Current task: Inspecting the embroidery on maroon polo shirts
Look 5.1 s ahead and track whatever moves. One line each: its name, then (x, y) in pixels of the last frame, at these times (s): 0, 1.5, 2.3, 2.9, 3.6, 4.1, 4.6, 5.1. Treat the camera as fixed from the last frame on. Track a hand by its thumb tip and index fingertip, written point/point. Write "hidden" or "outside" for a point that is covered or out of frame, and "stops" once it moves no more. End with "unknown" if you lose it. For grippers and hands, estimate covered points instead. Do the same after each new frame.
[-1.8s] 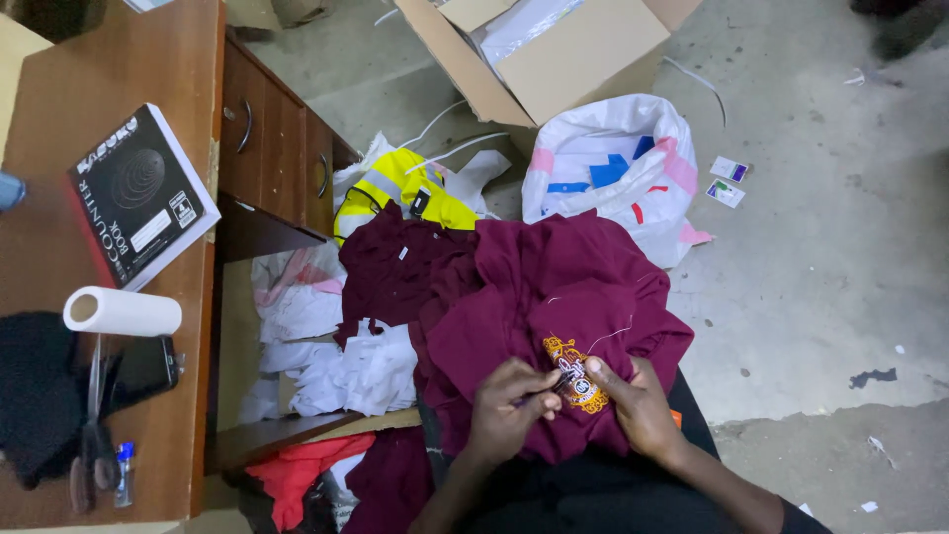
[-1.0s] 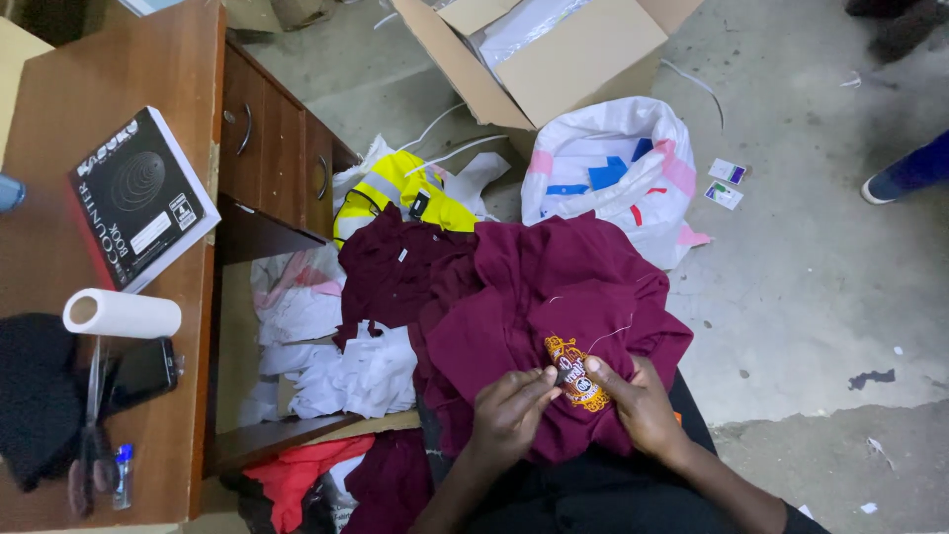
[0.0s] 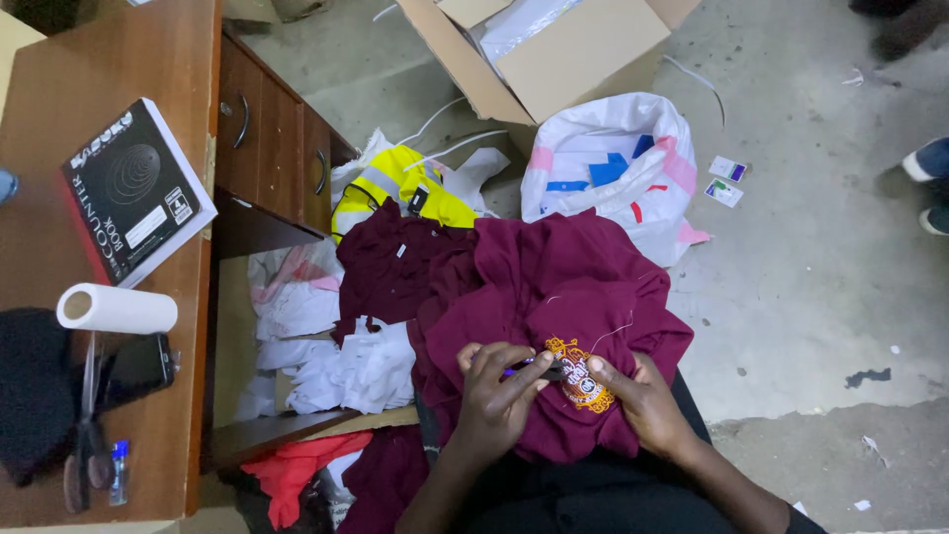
purple thread snips: (534, 371) (536, 360) (519, 385) (491, 350) (539, 452) (574, 388) (569, 389) (573, 380)
left hand: (543, 382)/(552, 355) (550, 363)/(556, 355) (565, 395)/(565, 372) (480, 346)/(498, 340) (562, 450)/(601, 437) (577, 400)/(572, 350) (573, 400)/(576, 366) (567, 393)/(577, 367)
right hand: (595, 365)/(581, 374) (591, 366)/(577, 371) (617, 351)/(589, 343) (594, 354)/(574, 355) (612, 334)/(585, 352) (605, 339)/(588, 348) (616, 335)/(590, 354) (613, 334)/(587, 350)

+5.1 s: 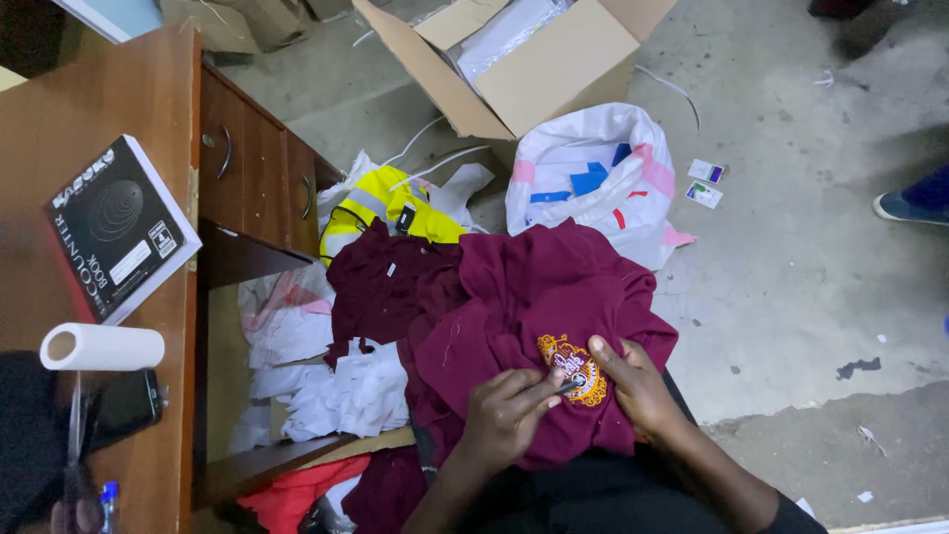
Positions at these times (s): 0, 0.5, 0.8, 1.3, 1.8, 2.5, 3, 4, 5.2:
purple thread snips: (560, 389) (553, 391) (553, 391) (541, 387) (553, 390) (551, 391) (549, 391) (554, 384) (530, 373)
left hand: (555, 402)/(563, 376) (551, 399)/(555, 370) (552, 401)/(558, 369) (557, 401)/(562, 373) (552, 397)/(549, 372) (553, 397)/(553, 370) (551, 397)/(555, 373) (555, 395)/(552, 374) (524, 373)/(544, 336)
right hand: (597, 341)/(573, 358) (583, 355)/(574, 367) (583, 355)/(574, 364) (581, 358)/(575, 370) (581, 360)/(569, 365) (586, 358)/(577, 362) (585, 361)/(574, 362) (586, 361)/(569, 366) (625, 331)/(586, 329)

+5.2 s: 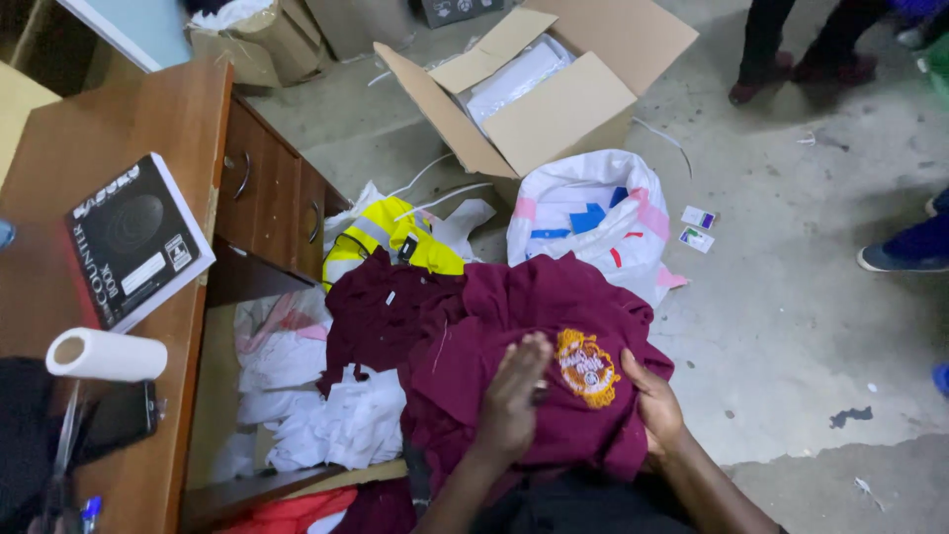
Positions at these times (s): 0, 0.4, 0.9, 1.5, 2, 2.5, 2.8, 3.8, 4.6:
maroon embroidered polo shirt: (549, 363) (553, 368) (553, 368) (554, 362) (552, 354) (557, 354) (556, 358) (552, 360) (593, 347)
purple thread snips: (537, 395) (523, 473) hidden hidden (556, 410) (570, 412) (567, 412) (565, 404) (551, 388)
left hand: (531, 395)/(551, 358) (554, 490)/(586, 499) (494, 387)/(470, 348) (579, 443)/(596, 408) (553, 426)/(548, 381) (569, 433)/(566, 393) (570, 431)/(565, 393) (560, 425)/(562, 391) (553, 397)/(544, 359)
right hand: (629, 356)/(591, 354) (627, 353)/(577, 363) (624, 338)/(576, 342) (627, 339)/(581, 347) (583, 374)/(573, 363) (588, 367)/(586, 359) (589, 366)/(584, 359) (582, 368)/(572, 374) (616, 371)/(616, 379)

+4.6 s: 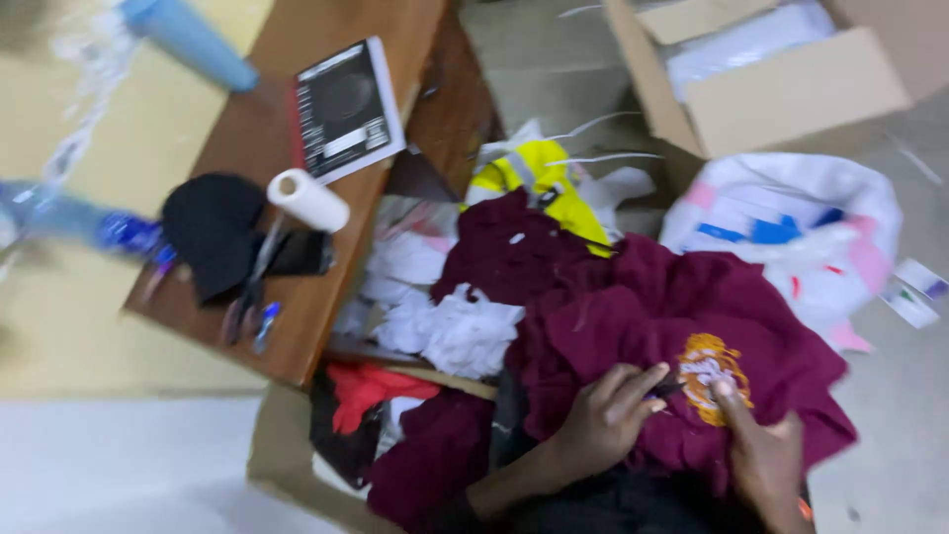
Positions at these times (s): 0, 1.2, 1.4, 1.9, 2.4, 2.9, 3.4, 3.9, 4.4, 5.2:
maroon embroidered polo shirt: (697, 363) (624, 374) (632, 374) (638, 372) (624, 369) (625, 376) stops
purple thread snips: (661, 390) (240, 377) stops
clear lighter with blue top: (267, 326) (267, 326) (214, 363) (630, 478) (602, 400) (609, 399) (607, 392) (605, 384) hidden hidden
left hand: (649, 400)/(653, 359) (201, 373)/(197, 367) (190, 387)/(194, 378) (616, 467)/(630, 466) (596, 379)/(604, 414) (608, 376)/(605, 412) (606, 372)/(602, 409) (592, 358)/(589, 396) (615, 377)/(601, 413) (624, 399)/(602, 432)
right hand: (717, 395)/(712, 403) (639, 472)/(632, 429) (643, 465)/(637, 417) (645, 455)/(632, 420) (646, 444)/(634, 394) (648, 446)/(638, 396) (645, 446)/(633, 393) (644, 451)/(633, 397) (653, 445)/(642, 390) (663, 447)/(647, 390)

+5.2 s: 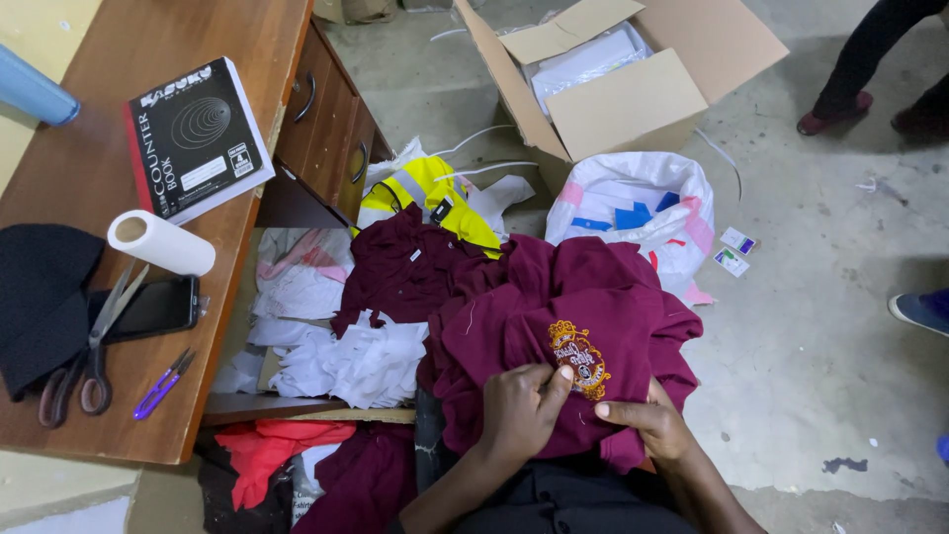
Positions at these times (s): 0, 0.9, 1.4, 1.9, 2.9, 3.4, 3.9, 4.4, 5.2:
maroon embroidered polo shirt: (571, 350) (561, 356) (567, 352) (566, 355) (502, 387) (478, 440) (550, 413) (562, 444) (562, 444)
dark maroon polo shirt with orange tag: (406, 268) (406, 268) (406, 268) (406, 268) (406, 268) (406, 268) (357, 265) (387, 241) (592, 328)
purple thread snips: (163, 386) (163, 386) (163, 386) (163, 386) (138, 381) (315, 395) (343, 353) (378, 302) (416, 412)
clear lighter with blue top: hidden hidden (612, 428) (588, 420) (32, 442) (146, 418) stops
left hand: (567, 370)/(548, 404) (543, 339)/(530, 379) (610, 444)/(622, 461) (592, 414)/(605, 392) (144, 380)/(114, 374) (320, 405)/(314, 384) (415, 279)/(415, 276) (412, 286)/(405, 283) (446, 424)/(449, 418)
right hand: (604, 413)/(588, 362) (594, 426)/(582, 377) (618, 432)/(618, 440) (610, 423)/(606, 407) (548, 400)/(554, 342) (479, 459)/(466, 409) (495, 477)/(490, 464) (564, 344)/(537, 357) (687, 398)/(644, 374)

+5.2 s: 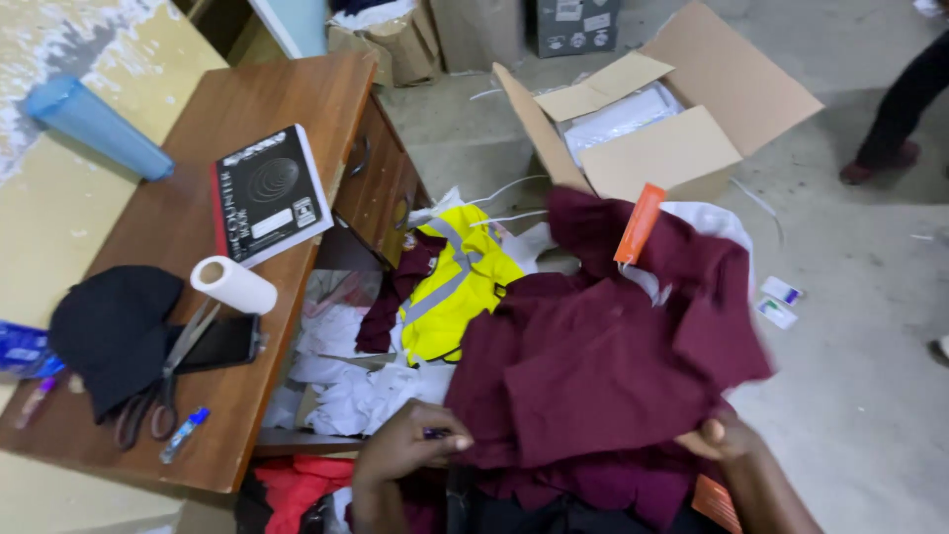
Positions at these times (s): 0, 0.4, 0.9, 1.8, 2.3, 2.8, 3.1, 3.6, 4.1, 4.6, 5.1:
dark maroon polo shirt with orange tag: (608, 349) (560, 375) (575, 371) (572, 395) (567, 394) (572, 395) (579, 392) (584, 390) (583, 394) (580, 398) (586, 390)
purple thread snips: (436, 435) (550, 375) (600, 409) (602, 433) (603, 444) (586, 419) (615, 423) (628, 423) (623, 428) (619, 429) (622, 422)
left hand: (465, 446)/(468, 441) (567, 382)/(562, 346) (619, 420)/(623, 395) (663, 518)/(674, 521) (596, 434)/(602, 411) (573, 413)/(562, 365) (597, 426)/(595, 386) (604, 430)/(607, 395) (601, 428)/(600, 400) stops
right hand: (707, 417)/(663, 394) (622, 427)/(633, 437) (642, 419)/(652, 435) (617, 421)/(604, 413) (630, 412)/(618, 415) (615, 418)/(601, 416) (623, 423)/(608, 418) (631, 400)/(616, 394) (635, 404)/(618, 395) (631, 406)/(613, 399) (641, 404)/(624, 396)

